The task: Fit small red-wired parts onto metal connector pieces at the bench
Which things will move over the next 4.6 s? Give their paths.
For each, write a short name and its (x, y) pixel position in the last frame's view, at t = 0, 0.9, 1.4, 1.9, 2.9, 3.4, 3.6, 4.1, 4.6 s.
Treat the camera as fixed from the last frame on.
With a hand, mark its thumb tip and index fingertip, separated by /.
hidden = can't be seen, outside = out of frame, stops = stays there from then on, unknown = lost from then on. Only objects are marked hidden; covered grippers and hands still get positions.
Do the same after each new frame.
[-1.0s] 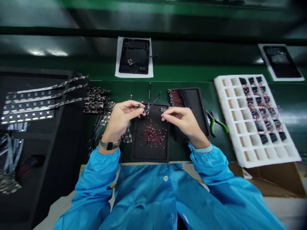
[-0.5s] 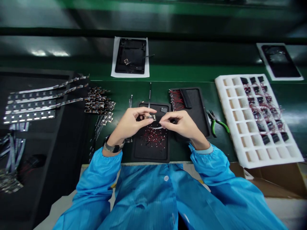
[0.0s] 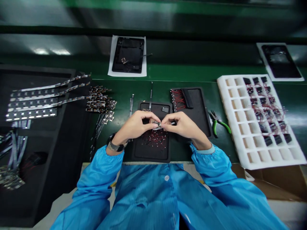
metal connector board with ribbon cable: (159, 126) (159, 127) (161, 129) (151, 116) (147, 108) stops
metal connector board with ribbon cable: hidden hidden hidden hidden hidden hidden hidden (125, 126) (125, 116)
left hand: (157, 125)/(160, 123) (158, 127)/(160, 126) (159, 130)/(160, 129) (154, 118)/(152, 114) (147, 111)/(146, 112) (126, 113)/(124, 109) (122, 132)/(120, 130) (124, 128)/(122, 129) (124, 121)/(122, 121)
right hand: (161, 127)/(161, 128) (160, 128)/(160, 130) (160, 131)/(161, 133) (189, 145)/(180, 143) (163, 110)/(164, 112) (183, 104)/(184, 102) (182, 108)/(188, 106) (191, 102)/(192, 103) (187, 102)/(183, 104)

